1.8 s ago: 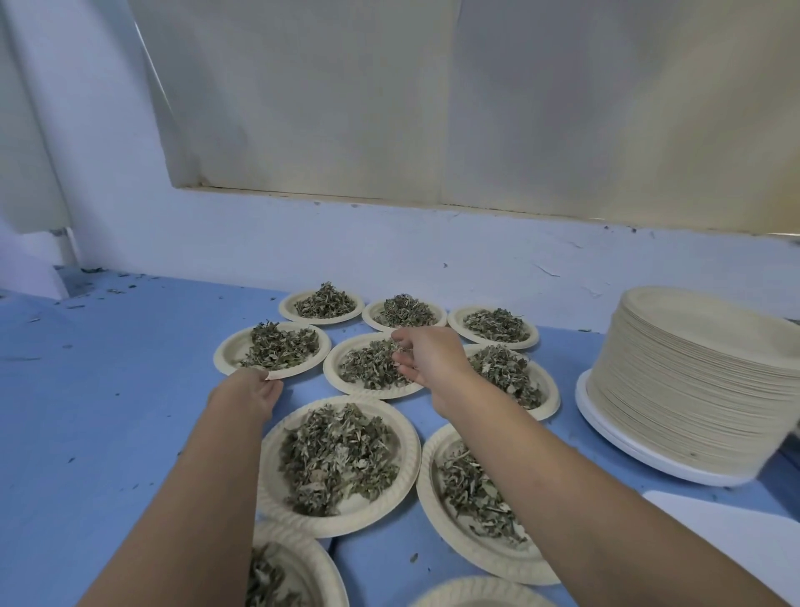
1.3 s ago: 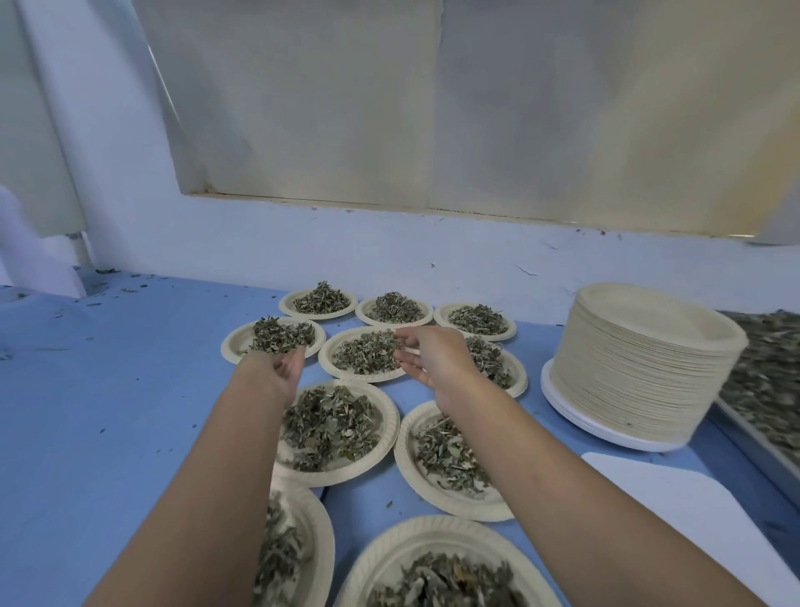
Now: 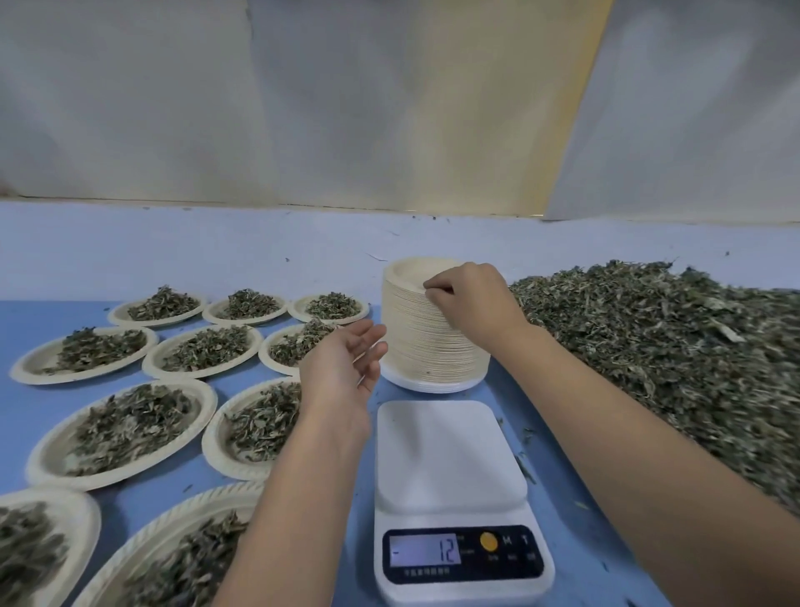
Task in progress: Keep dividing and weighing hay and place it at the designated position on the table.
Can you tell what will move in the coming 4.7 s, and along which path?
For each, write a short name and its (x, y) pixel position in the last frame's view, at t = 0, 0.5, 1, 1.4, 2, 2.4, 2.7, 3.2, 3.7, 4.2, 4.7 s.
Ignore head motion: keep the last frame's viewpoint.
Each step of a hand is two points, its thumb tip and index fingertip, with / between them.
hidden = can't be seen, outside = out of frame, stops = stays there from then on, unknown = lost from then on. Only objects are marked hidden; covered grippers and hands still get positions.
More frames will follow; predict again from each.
beige paper plate: (428, 274) (431, 271) (394, 270) (423, 334) (442, 433) (442, 444) stops
left hand: (358, 344)/(373, 324) (365, 351)/(380, 331) (333, 304)/(350, 303) (354, 353)/(357, 366) (357, 378)/(359, 415) (354, 390)/(355, 431) (347, 370)/(359, 396) (518, 366)/(549, 389) (558, 380)/(582, 409) (528, 362)/(552, 385) (513, 363)/(540, 386)
right hand: (433, 285)/(427, 289) (439, 277)/(427, 277) (399, 324)/(385, 309) (396, 382)/(385, 378) (494, 375)/(507, 411) (491, 385)/(508, 419) (516, 370)/(506, 394) (617, 411)/(650, 400) (569, 388)/(566, 358) (575, 409)/(564, 394) (583, 373)/(583, 366)

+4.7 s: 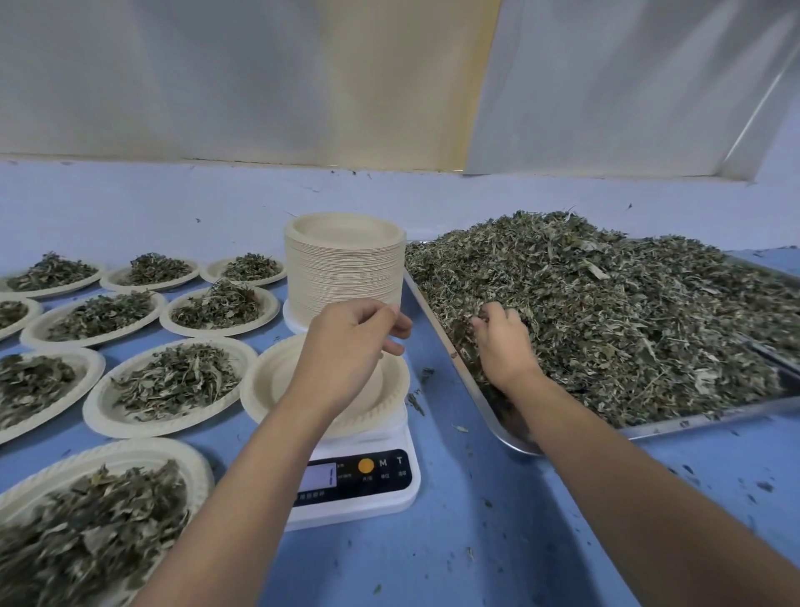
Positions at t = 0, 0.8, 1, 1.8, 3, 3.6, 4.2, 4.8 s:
handful of dried hay: (485, 325) (491, 315) (487, 287) (302, 311) (273, 299) (265, 292) (275, 294) (290, 302)
left hand: (389, 305)/(413, 324) (367, 311)/(392, 321) (358, 309)/(380, 312) (231, 256)/(256, 261) (270, 285)/(267, 273) (265, 277)/(263, 269) (276, 278)/(274, 272) (287, 287)/(287, 274)
right hand: (478, 315)/(481, 310) (492, 286)/(498, 279) (488, 251)/(496, 243) (301, 292)/(297, 296) (316, 311)/(319, 293) (321, 293)/(307, 293) (355, 269)/(328, 270) (360, 264)/(338, 261)

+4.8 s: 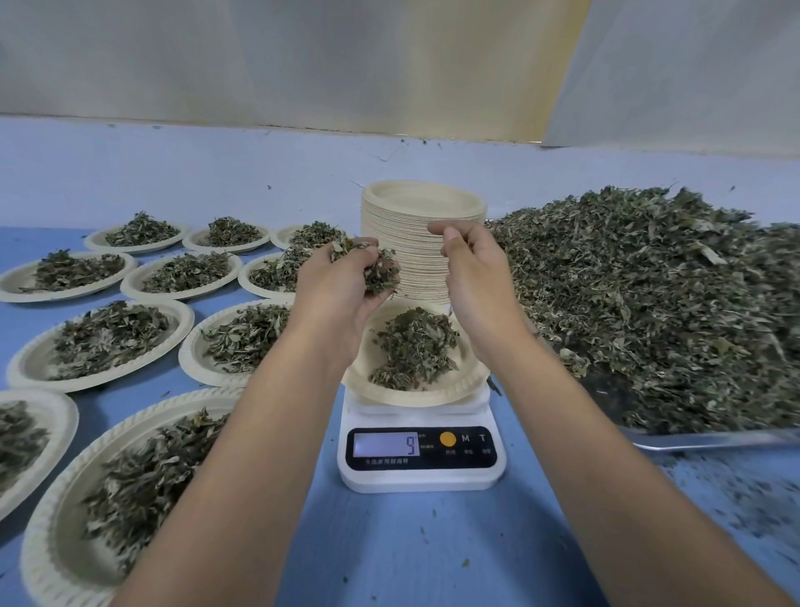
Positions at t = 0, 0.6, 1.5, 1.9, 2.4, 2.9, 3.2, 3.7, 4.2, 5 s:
handful of dried hay: (374, 267) (372, 268) (383, 267) (378, 264) (356, 259) (355, 258) (359, 258) (379, 257) (372, 266) (382, 257)
left hand: (373, 252)/(372, 238) (373, 254)/(374, 243) (387, 247)/(377, 244) (368, 245)/(363, 238) (354, 234)/(355, 229) (356, 234)/(357, 234) (359, 235)/(362, 233) (382, 238)/(390, 244) (365, 239)/(374, 246) (385, 239)/(394, 245)
right hand: (450, 230)/(428, 226) (414, 247)/(401, 243) (389, 273)/(384, 249) (409, 259)/(412, 244) (392, 260)/(398, 270) (399, 253)/(391, 269) (396, 256)/(394, 270) (379, 274)/(375, 256) (408, 263)/(407, 250) (382, 275)/(379, 247)

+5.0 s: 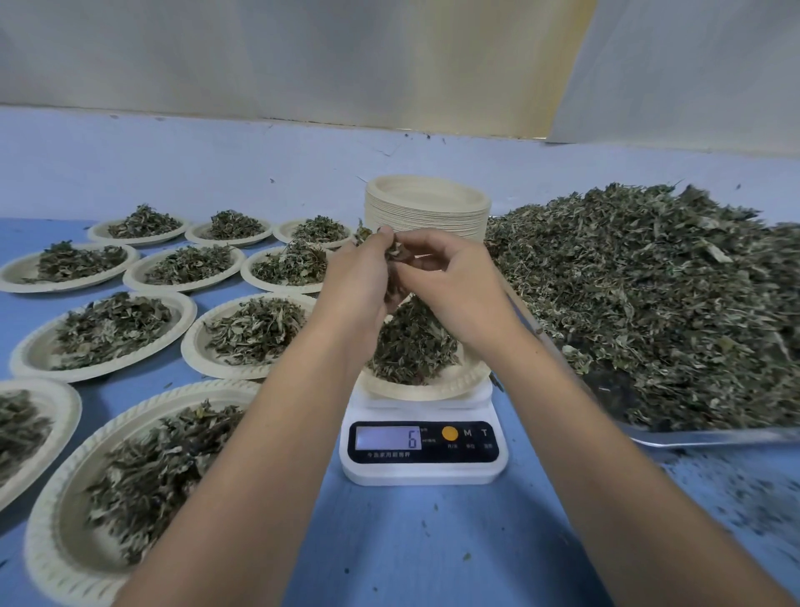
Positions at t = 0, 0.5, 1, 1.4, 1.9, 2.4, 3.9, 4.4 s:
handful of dried hay: (386, 250) (372, 249) (374, 246) (393, 250) (359, 247) (366, 248) (590, 282) hidden
left hand: (389, 232)/(398, 239) (367, 226)/(379, 232) (368, 226)/(378, 233) (396, 233)/(410, 239) (355, 231)/(369, 238) (359, 228)/(377, 236) (606, 291)/(585, 287) (602, 293)/(617, 285)
right hand: (386, 269)/(383, 240) (404, 256)/(404, 247) (386, 265)/(386, 242) (394, 270)/(389, 249) (408, 247)/(417, 241) (397, 258)/(394, 242) (605, 305)/(601, 276) (608, 308)/(594, 283)

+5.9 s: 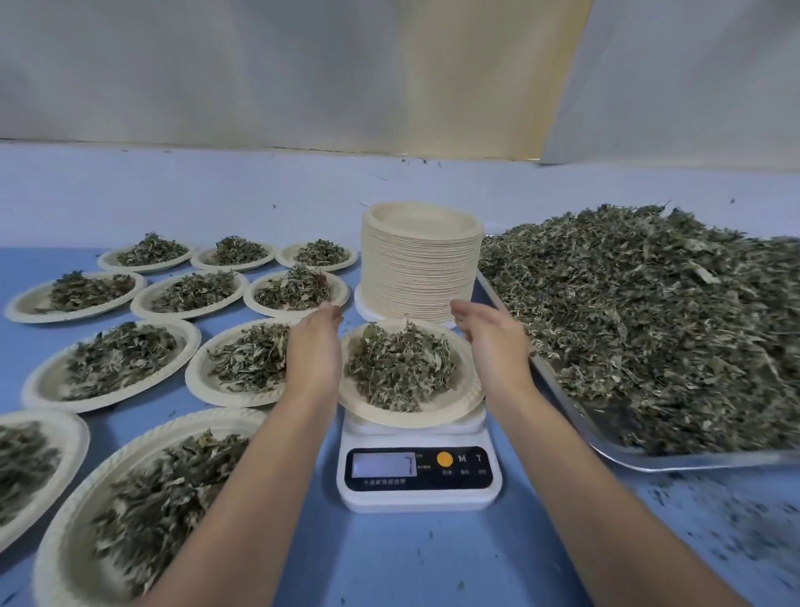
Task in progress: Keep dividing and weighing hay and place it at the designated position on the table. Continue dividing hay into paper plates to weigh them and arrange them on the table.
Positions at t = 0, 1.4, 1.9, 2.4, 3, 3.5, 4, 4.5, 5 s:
beige paper plate: (409, 373) outside outside outside stops
beige paper plate: (422, 221) (422, 221) (422, 221) (422, 221) (422, 221) (414, 214) (415, 214) (419, 192) (403, 284)
left hand: (329, 307)/(342, 302) outside outside outside (277, 233)/(292, 240) (335, 237)/(346, 236) (341, 244)/(354, 244) (338, 237)/(352, 240) (339, 292)/(339, 263)
right hand: (466, 320)/(450, 297) (124, 297)/(116, 302) (146, 306)/(127, 306) (157, 306)/(139, 303) (361, 210)/(353, 209) (405, 228)/(401, 222) (408, 228)/(412, 239) (421, 224)/(401, 202) (439, 257)/(460, 229)

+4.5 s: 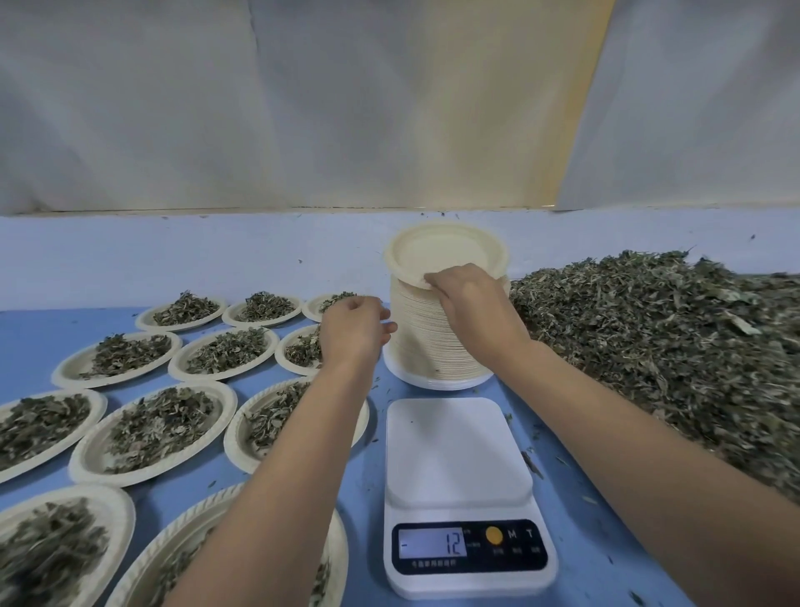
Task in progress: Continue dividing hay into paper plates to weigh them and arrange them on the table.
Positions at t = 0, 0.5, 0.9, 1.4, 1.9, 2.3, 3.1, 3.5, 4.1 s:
beige paper plate: (446, 255) (437, 347) (441, 410) (443, 436) (448, 442) stops
left hand: (371, 301)/(384, 303) (375, 357)/(375, 329) (341, 366)/(368, 397) (341, 393)/(366, 417) (365, 370)/(379, 388) (527, 354)/(558, 367) (540, 356)/(572, 371) (535, 355)/(567, 370) (532, 358)/(563, 370)
right hand: (449, 285)/(429, 264) (473, 321)/(490, 290) (510, 366)/(484, 372) (511, 382)/(498, 410) (532, 369)/(523, 382) (616, 433)/(617, 471) (591, 378)/(610, 361) (600, 363)/(582, 340) (548, 376)/(532, 351)

